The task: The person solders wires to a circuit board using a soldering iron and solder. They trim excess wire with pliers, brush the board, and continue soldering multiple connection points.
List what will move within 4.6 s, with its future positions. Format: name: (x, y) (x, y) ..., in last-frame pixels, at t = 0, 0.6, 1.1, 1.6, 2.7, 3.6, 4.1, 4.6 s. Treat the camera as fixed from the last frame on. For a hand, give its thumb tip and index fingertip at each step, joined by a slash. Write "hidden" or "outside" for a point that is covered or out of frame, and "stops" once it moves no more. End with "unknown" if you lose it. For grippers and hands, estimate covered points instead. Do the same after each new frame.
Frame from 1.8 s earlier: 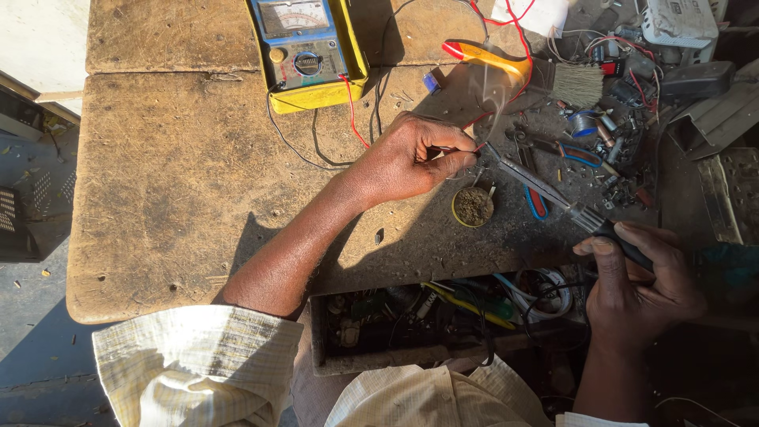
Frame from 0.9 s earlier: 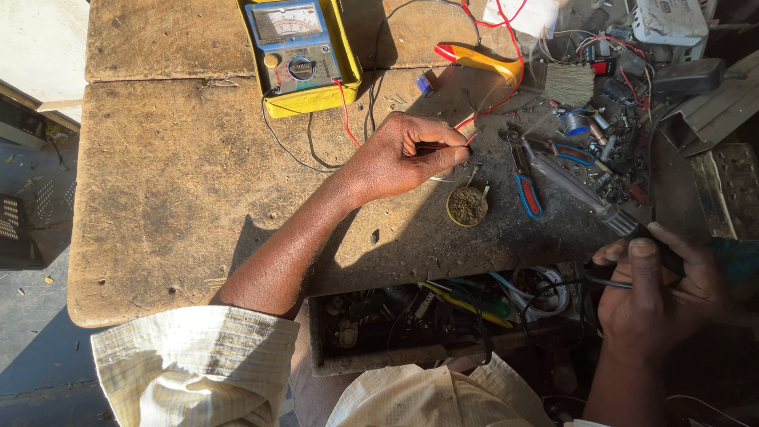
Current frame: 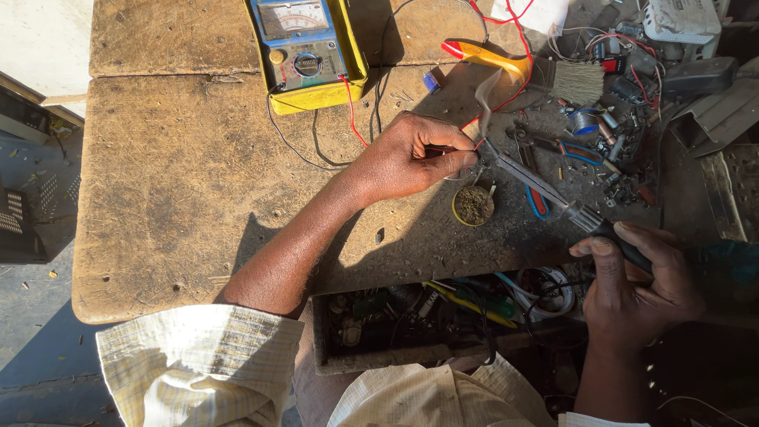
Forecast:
soldering iron with black handle: (581, 216) (602, 211) (638, 223) (625, 220) (517, 190) stops
bundle of red, white and black wires with connector: (467, 154) (456, 152) (412, 153) (402, 150) (375, 114) (382, 117) stops
left hand: (468, 164)/(474, 165) (456, 159)/(463, 159) (431, 143)/(440, 145) (415, 135)/(424, 131) (384, 120)/(392, 113) (390, 124)/(399, 119) stops
right hand: (607, 241)/(617, 236) (627, 240)/(646, 229) (660, 246)/(658, 248) (643, 245)/(645, 247) (549, 205)/(552, 204) (545, 206)/(554, 198) (541, 202)/(551, 195) (541, 200)/(551, 194)

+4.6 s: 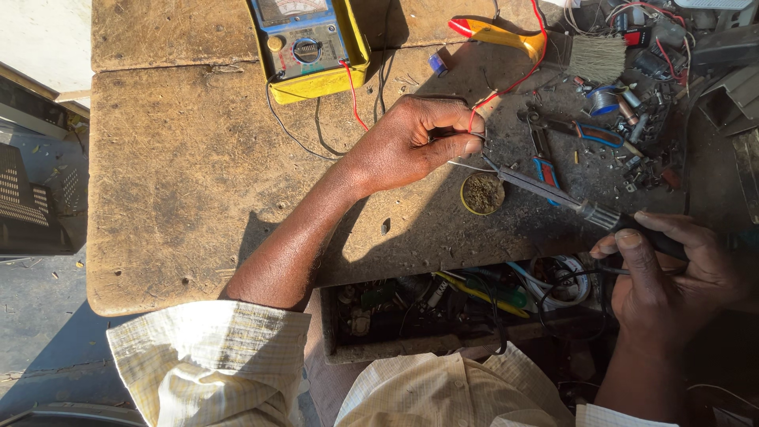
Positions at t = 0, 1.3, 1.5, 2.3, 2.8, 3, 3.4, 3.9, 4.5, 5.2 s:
soldering iron with black handle: (600, 216) (600, 224) (598, 224) (592, 219) (626, 213) (678, 201) (646, 215) (615, 218) (604, 221) (600, 223)
bundle of red, white and black wires with connector: (465, 139) (457, 166) (458, 166) (457, 164) (456, 159) (466, 144) (462, 141) (461, 143) (468, 148) (468, 147)
right hand: (630, 230)/(641, 224) (630, 236)/(625, 234) (626, 236)/(621, 234) (623, 230)/(614, 234) (657, 229)/(645, 237) (702, 235)/(689, 239) (674, 236)/(671, 238) (642, 238)/(641, 239) (633, 238)/(635, 238) (629, 239)/(628, 243)

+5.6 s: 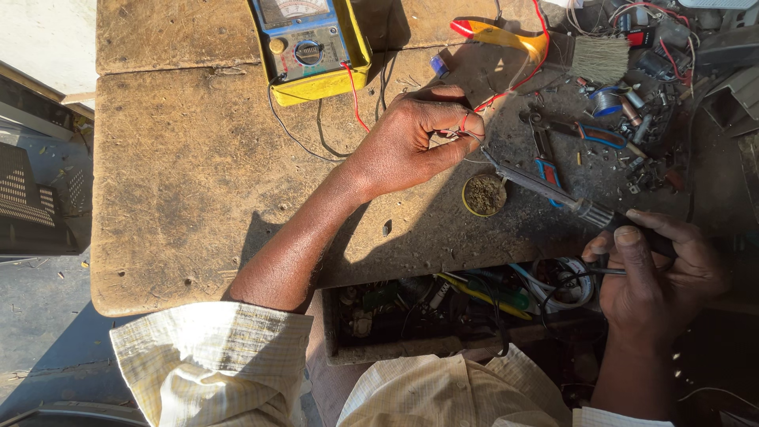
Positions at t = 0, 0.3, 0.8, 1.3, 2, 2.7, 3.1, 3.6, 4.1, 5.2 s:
soldering iron with black handle: (595, 213) (596, 214) (724, 211) outside outside (729, 164) stops
bundle of red, white and black wires with connector: (458, 135) (458, 135) (450, 135) (448, 124) (447, 123) (457, 123) (454, 110) (450, 101) (438, 100) (455, 116)
cutting pliers with red and blue handles: (544, 159) (544, 159) (544, 159) (544, 159) (544, 159) (544, 159) (545, 148) (615, 147) (375, 228) (501, 112)
left hand: (475, 150)/(481, 139) (477, 149)/(483, 139) (465, 145)/(472, 136) (467, 132)/(473, 126) (463, 133)/(471, 125) (476, 130)/(484, 119) (467, 118)/(481, 101) (463, 96)/(469, 86) (448, 91)/(451, 79) (459, 88)/(464, 88)
right hand: (627, 231)/(626, 231) (628, 232)/(629, 234) outside/(753, 244) outside outside (703, 195)/(735, 182) (543, 174)/(562, 148) (603, 161)/(627, 136) (388, 258)/(387, 235) (492, 117)/(514, 79)

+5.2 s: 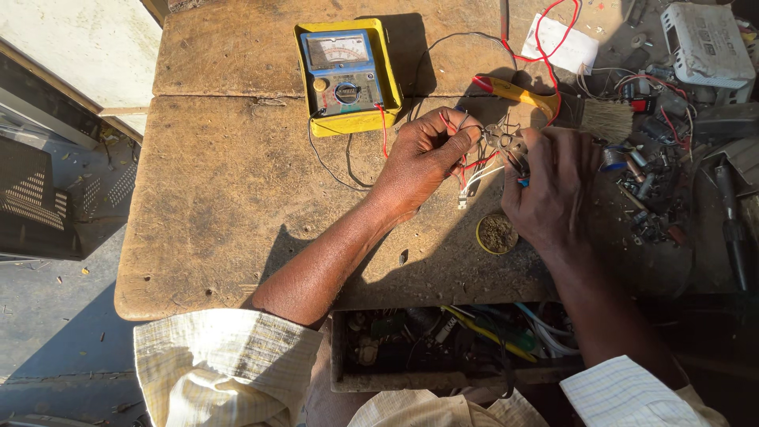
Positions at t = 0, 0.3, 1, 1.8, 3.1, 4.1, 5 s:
bundle of red, white and black wires with connector: (470, 160) (469, 160) (468, 162) (459, 152) (533, 142) (476, 159) (525, 145)
cutting pliers with red and blue handles: (514, 159) (511, 158) (508, 158) (571, 138) hidden (547, 180) (547, 180)
left hand: (475, 135)/(479, 135) (472, 138)/(478, 138) (474, 137)/(481, 138) (454, 111)/(463, 117) (424, 79)/(417, 62) (475, 121)/(485, 124) (465, 115)/(445, 150)
right hand: (505, 163)/(526, 130) (502, 163)/(524, 132) (504, 170)/(520, 137) (561, 149)/(593, 130) (522, 184)/(528, 171) (502, 194)/(516, 182) (549, 174)/(566, 169)

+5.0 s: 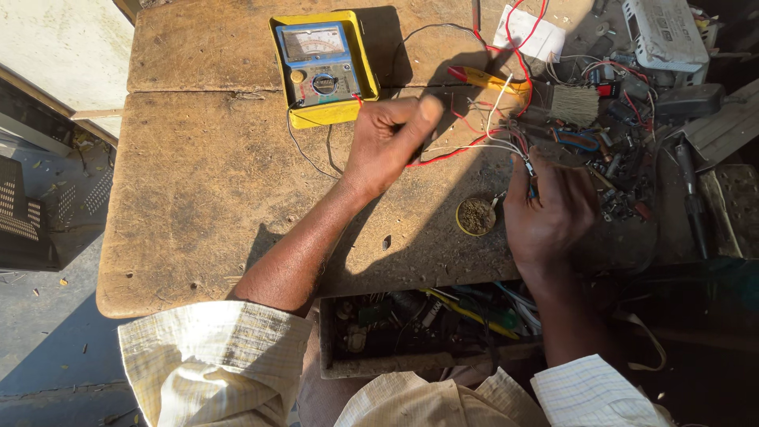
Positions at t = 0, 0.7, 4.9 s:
bundle of red, white and black wires with connector: (496, 128) (450, 144) hidden
left hand: (437, 102)/(421, 138) (461, 134)/(467, 117) unknown
right hand: (519, 155)/(534, 149) (451, 188)/(468, 176) outside

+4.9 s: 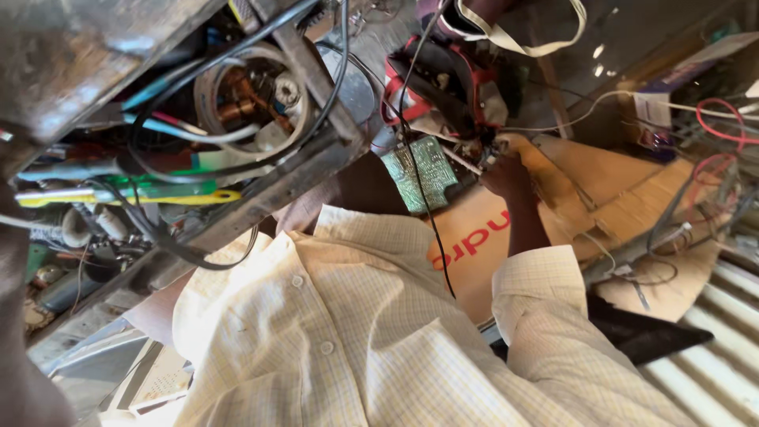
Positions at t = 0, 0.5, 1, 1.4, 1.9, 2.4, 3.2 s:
green circuit board: (420, 174) (620, 107) (537, 42) outside outside outside outside
right hand: (475, 169)/(485, 168) (662, 157)/(658, 142) (648, 210)/(688, 137) outside outside/(32, 274) (28, 133)/(17, 78) (189, 208)/(147, 213)

